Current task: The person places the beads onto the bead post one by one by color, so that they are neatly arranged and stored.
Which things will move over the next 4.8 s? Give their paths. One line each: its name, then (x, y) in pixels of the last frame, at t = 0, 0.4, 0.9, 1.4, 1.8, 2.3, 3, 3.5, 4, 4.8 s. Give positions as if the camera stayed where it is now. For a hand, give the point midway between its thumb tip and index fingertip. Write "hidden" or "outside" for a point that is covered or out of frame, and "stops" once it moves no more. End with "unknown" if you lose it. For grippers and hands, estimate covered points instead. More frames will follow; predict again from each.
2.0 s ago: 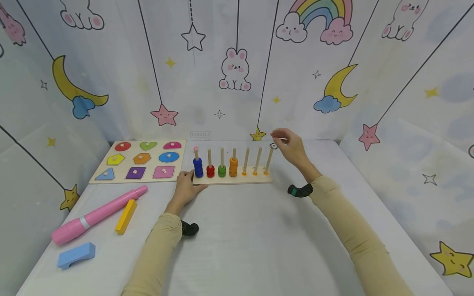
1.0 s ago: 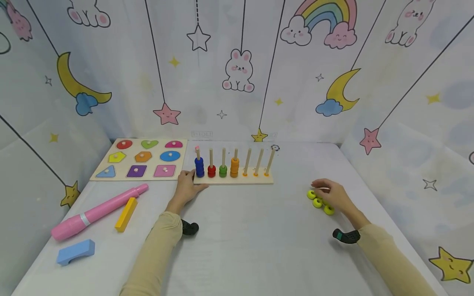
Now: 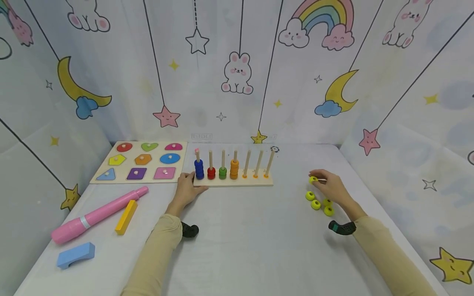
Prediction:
yellow bead: (313, 178) (290, 153) (258, 145) (250, 148) (245, 176) stops
yellow bead: (310, 196) (310, 196) (310, 196) (310, 196) (310, 196) (310, 196) (310, 196) (308, 196) (298, 173) (264, 141)
right hand: (313, 178) (291, 151) (259, 143) (248, 146) (254, 143) (286, 149) (304, 189) (306, 194) (296, 170) (263, 139)

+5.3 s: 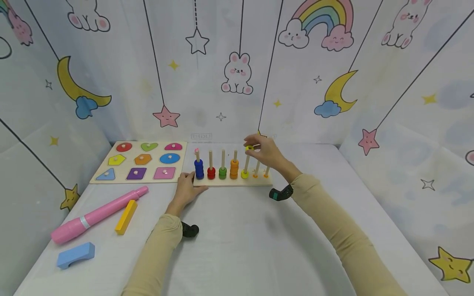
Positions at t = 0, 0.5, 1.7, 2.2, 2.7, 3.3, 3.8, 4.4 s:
yellow bead: (250, 148) (245, 172) stops
yellow bead: hidden hidden (327, 204) (327, 203) (330, 203) (299, 161) (269, 145) (249, 148)
right hand: (246, 146) (251, 143) (315, 185) (327, 199) (330, 199) (301, 158) (270, 141) (248, 146)

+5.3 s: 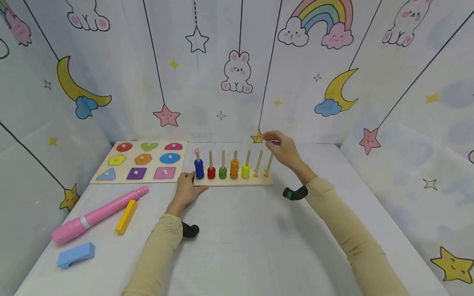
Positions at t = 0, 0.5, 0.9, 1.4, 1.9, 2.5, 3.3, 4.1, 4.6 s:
yellow bead: (316, 205) (316, 205) (316, 205) (317, 203) (314, 201) (299, 169) (258, 144) (246, 163) (246, 163)
right hand: (267, 139) (301, 155) (311, 180) (312, 199) (312, 198) (296, 165) (256, 141) (245, 146) (265, 140)

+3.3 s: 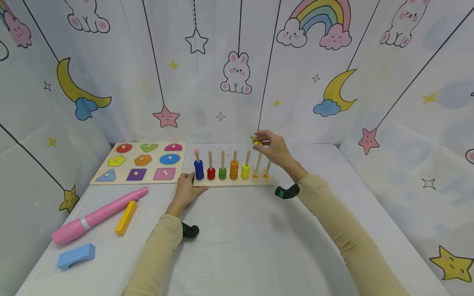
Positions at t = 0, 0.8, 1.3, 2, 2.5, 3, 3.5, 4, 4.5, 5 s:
yellow bead: (258, 144) (246, 163) stops
yellow bead: (327, 212) (327, 212) (327, 212) (327, 212) (327, 212) (328, 213) (322, 203) (301, 169) (273, 144) (250, 147)
right hand: (255, 141) (245, 146) (265, 140) (310, 178) (321, 202) (328, 212) (323, 201) (301, 167) (273, 140) (249, 145)

